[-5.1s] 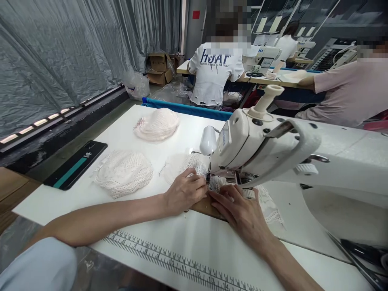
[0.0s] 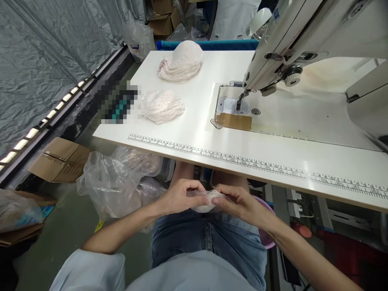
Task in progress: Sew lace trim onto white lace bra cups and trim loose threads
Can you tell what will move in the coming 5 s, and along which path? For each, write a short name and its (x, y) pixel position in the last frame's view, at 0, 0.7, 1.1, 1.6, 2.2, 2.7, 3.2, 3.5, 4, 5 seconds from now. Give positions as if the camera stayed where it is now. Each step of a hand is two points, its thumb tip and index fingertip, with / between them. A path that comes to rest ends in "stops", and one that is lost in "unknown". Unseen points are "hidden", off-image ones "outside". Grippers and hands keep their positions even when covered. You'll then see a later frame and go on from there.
white lace bra cup with sheer mesh: (207, 202) (215, 202) (216, 205) (216, 203) (212, 201) (218, 199) (223, 198) (225, 206) (232, 217) (226, 208)
left hand: (211, 201)/(205, 199) (215, 206)/(212, 205) (213, 208)/(211, 204) (209, 201)/(214, 201) (201, 204)/(205, 202) (205, 204)/(205, 199) (208, 206)/(206, 195) (211, 218)/(218, 207) (222, 229)/(222, 213) (211, 206)/(217, 209)
right hand: (214, 199)/(217, 206) (224, 198)/(221, 207) (222, 201)/(225, 205) (226, 200)/(226, 202) (223, 198)/(224, 200) (225, 198)/(225, 201) (232, 195)/(231, 198) (231, 200)/(231, 204) (241, 221)/(240, 225) (237, 200)/(237, 203)

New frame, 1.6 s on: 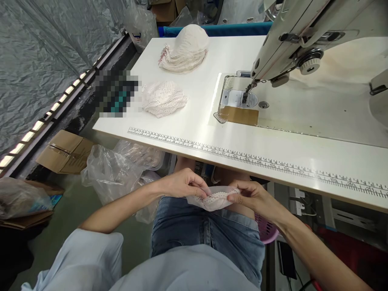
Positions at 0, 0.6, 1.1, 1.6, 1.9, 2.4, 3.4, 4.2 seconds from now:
white lace bra cup with sheer mesh: (215, 199) (212, 197) (217, 195) (223, 195) (225, 203) (232, 214) (226, 204) (222, 203)
left hand: (208, 197)/(214, 197) (200, 200)/(205, 197) (204, 200)/(205, 195) (207, 202)/(206, 191) (210, 214)/(218, 203) (221, 225)/(221, 209) (210, 202)/(216, 205) (201, 206)/(210, 199)
right hand: (226, 197)/(226, 198) (223, 194)/(224, 196) (225, 195)/(225, 197) (233, 192)/(231, 195) (232, 197)/(231, 201) (241, 219)/(239, 222) (238, 197)/(238, 201) (233, 202)/(234, 203)

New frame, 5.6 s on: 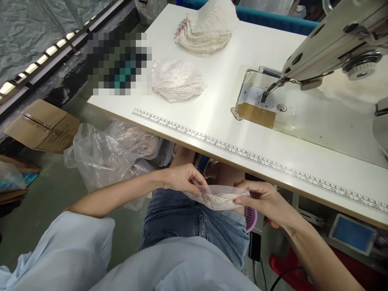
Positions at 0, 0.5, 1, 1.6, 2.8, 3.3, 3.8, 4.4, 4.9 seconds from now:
left hand: (204, 198)/(213, 196) (217, 203)/(218, 198) (211, 201)/(216, 198) (210, 205)/(218, 199) (220, 202)/(216, 198) (220, 205)/(217, 199) (217, 203)/(213, 200) (215, 202)/(213, 201) (219, 207)/(216, 202)
right hand: (233, 199)/(233, 200) (226, 198)/(228, 198) (228, 204)/(227, 201) (224, 200)/(225, 202) (223, 203)/(223, 203) (221, 201)/(225, 205) (223, 202)/(223, 206) (221, 200)/(223, 207) (220, 199)/(219, 202)

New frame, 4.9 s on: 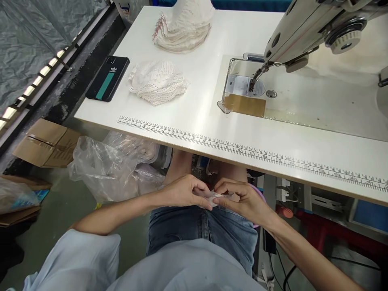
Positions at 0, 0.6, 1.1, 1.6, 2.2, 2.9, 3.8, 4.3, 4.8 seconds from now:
white lace bra cup with sheer mesh: (213, 198) (212, 200) (211, 200) (212, 200) (207, 203) (207, 203) (208, 206) stops
left hand: (215, 207)/(212, 202) (213, 206)/(212, 201) (210, 207)/(212, 200) (208, 204)/(208, 202) (207, 200)/(207, 200) (203, 200)/(203, 201) (199, 208)/(202, 205) stops
right hand: (214, 199)/(215, 201) (216, 200)/(220, 203) (217, 198)/(218, 202) (221, 198)/(220, 201) (214, 200)/(213, 204) (218, 204)/(216, 205) (217, 202)/(220, 206) stops

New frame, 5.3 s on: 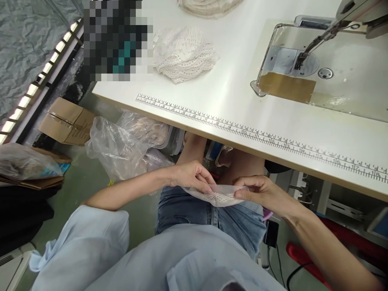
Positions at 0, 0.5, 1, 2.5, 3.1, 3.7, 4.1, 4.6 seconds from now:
left hand: (214, 196)/(219, 192) (209, 195)/(213, 191) (222, 202)/(222, 198) (217, 199)/(218, 196) (214, 200)/(214, 195) (223, 200)/(220, 198) stops

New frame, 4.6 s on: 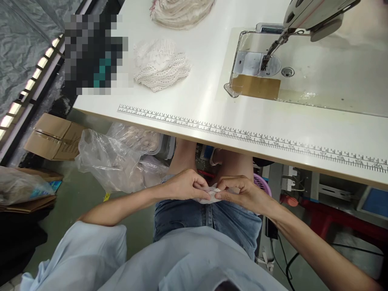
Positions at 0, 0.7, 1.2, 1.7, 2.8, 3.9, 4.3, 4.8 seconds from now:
white lace bra cup with sheer mesh: (212, 195) (213, 194) (214, 194) (212, 196) (213, 195) (292, 193) (308, 160) (319, 144)
left hand: (214, 200)/(208, 199) (214, 199)/(207, 197) (213, 201)/(212, 197) (212, 201)/(210, 199) (206, 199)/(211, 196) (323, 169)/(329, 139) (374, 123)/(331, 109) (375, 90)/(307, 92)
right hand: (216, 195)/(216, 200) (217, 195)/(215, 196) (218, 192)/(217, 195) (216, 195)/(217, 198) (221, 189)/(222, 194) outside/(370, 147) outside/(362, 105) outside/(362, 106)

